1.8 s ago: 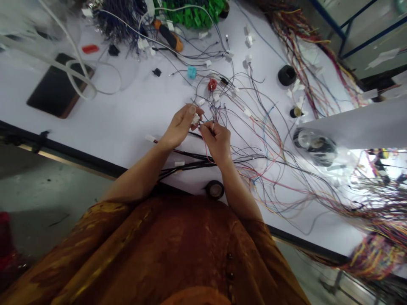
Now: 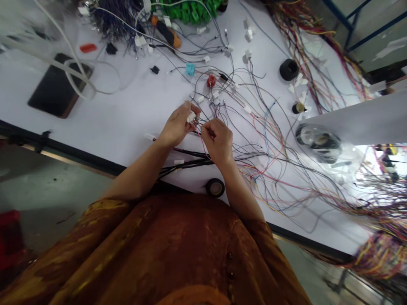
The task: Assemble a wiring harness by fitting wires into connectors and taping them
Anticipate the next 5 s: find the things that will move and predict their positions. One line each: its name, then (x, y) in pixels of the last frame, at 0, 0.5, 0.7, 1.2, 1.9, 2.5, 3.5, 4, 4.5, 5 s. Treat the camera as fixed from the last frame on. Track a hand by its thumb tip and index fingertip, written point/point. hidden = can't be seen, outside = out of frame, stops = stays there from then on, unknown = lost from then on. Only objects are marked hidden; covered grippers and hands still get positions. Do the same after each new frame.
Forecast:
white plastic connector: (191, 118) (193, 119) (195, 121) (193, 120) (180, 114) (183, 116) (185, 123) (194, 133) (199, 136) hidden
left hand: (190, 98)/(199, 113) (192, 101)/(200, 117) (195, 104)/(201, 120) (191, 100)/(200, 117) (180, 103)/(187, 112) (184, 101)/(189, 113) (188, 100)/(200, 117) (204, 119)/(208, 130) (208, 125)/(208, 133) (212, 131)/(211, 134)
right hand: (203, 127)/(203, 134) (202, 124)/(201, 133) (201, 125)/(200, 135) (205, 127)/(207, 127) (257, 159)/(252, 159) (231, 157)/(226, 155) (225, 125)/(217, 126) (210, 132)/(215, 132) (217, 135)/(220, 133) (214, 135)/(216, 131)

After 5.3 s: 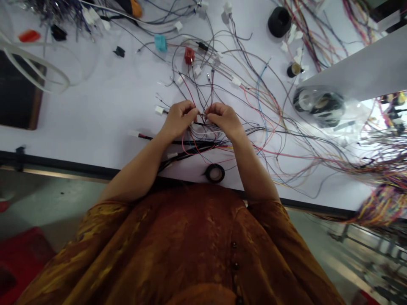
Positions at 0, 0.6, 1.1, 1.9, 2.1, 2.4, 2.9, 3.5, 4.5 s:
multicoloured wiring harness: (224, 144) (224, 143) (224, 143) (223, 142) (223, 142) (224, 143) (219, 139) (216, 139) (215, 140)
left hand: (197, 111)/(197, 117) (197, 110)/(198, 113) (194, 109)/(194, 113) (201, 112)/(199, 115) (197, 106)/(196, 111) (194, 98)/(194, 106) (164, 78)/(174, 87) (157, 74)/(175, 79) (166, 84)/(179, 86)
right hand: (209, 117)/(206, 114) (203, 116)/(201, 118) (204, 106)/(206, 113) (198, 112)/(203, 111) (206, 104)/(209, 111) (213, 105)/(214, 116) (177, 91)/(182, 98) (180, 102)/(183, 110) (180, 99)/(185, 112)

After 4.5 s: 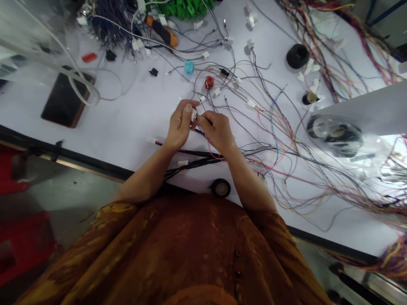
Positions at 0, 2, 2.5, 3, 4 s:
white plastic connector: (193, 114) (190, 120) (180, 114) (173, 113) hidden
multicoloured wiring harness: (225, 157) (234, 159) (237, 161) stops
left hand: (189, 105)/(199, 106) (185, 98)/(190, 115) (197, 110)/(186, 114) (187, 106)/(180, 111) (186, 112)/(188, 112)
right hand: (199, 117)/(201, 128) (201, 121)/(200, 131) (203, 129)/(198, 125) (197, 132)/(193, 134) (324, 66)/(312, 68)

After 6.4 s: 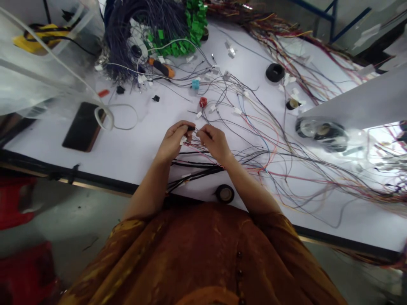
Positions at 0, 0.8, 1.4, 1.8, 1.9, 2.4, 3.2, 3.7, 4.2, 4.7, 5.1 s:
black plastic connector: (190, 129) (187, 129) (191, 140) hidden hidden hidden hidden hidden hidden hidden hidden
left hand: (190, 123)/(194, 128) (186, 120)/(191, 127) (193, 133)/(194, 140) (201, 145)/(206, 144) (201, 147)/(206, 146) (202, 139)/(203, 146) (205, 147)/(211, 140) (205, 150)/(207, 148) (206, 147)/(208, 141) (205, 143)/(209, 140) (211, 143)/(211, 145)
right hand: (196, 134)/(197, 140) (222, 135)/(223, 136) (228, 130)/(232, 132) (219, 140)/(217, 132) (219, 136)/(218, 134) (234, 123)/(234, 130) (224, 130)/(223, 129) (243, 121)/(242, 126) (232, 133)/(238, 128) (228, 143)/(228, 140) (218, 148)/(213, 148)

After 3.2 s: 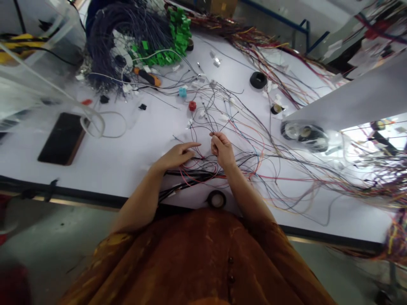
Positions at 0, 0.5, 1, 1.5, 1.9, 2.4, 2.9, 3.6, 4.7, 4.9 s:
black plastic connector: hidden hidden hidden hidden hidden hidden (178, 146) (178, 136) stops
left hand: (194, 153)/(200, 146) (195, 156)/(197, 154) (195, 154)/(197, 147) (193, 150)/(198, 147) (200, 149)/(200, 151) (203, 151)/(204, 147) (180, 130)/(185, 137) (177, 133)/(179, 130) (179, 134)/(176, 127) (180, 136)/(178, 129)
right hand: (212, 136)/(211, 135) (230, 127)/(230, 131) (220, 139)/(226, 133) (217, 148)/(217, 146) (208, 154)/(202, 154) (208, 155)/(199, 155) (231, 147)/(228, 139) (187, 125)/(190, 128) (191, 134)/(194, 142) (189, 134)/(192, 143)

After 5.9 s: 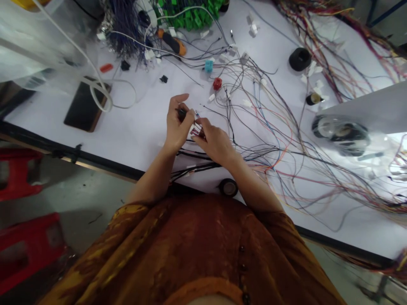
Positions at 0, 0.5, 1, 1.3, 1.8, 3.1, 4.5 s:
white plastic connector: (192, 131) (200, 110) (198, 114) (198, 116) (198, 116) (182, 117) (197, 110)
black plastic connector: (182, 111) (202, 96) (202, 101) (200, 104) (202, 104) (181, 101) (200, 94)
black tape roll: (228, 187) (228, 187) (228, 187) (228, 187) (228, 187) (228, 187) (216, 144)
left hand: (195, 108)/(188, 99) (204, 114)/(201, 117) (214, 126)/(209, 131) (214, 126)/(210, 132) (216, 127)/(209, 133) (202, 126)/(199, 133) (213, 122)/(209, 128)
right hand: (193, 133)/(194, 126) (217, 132)/(212, 138) (213, 130)/(211, 131) (198, 95)/(200, 104) (196, 90)/(203, 103) (231, 161)/(230, 154) (211, 147)/(213, 137)

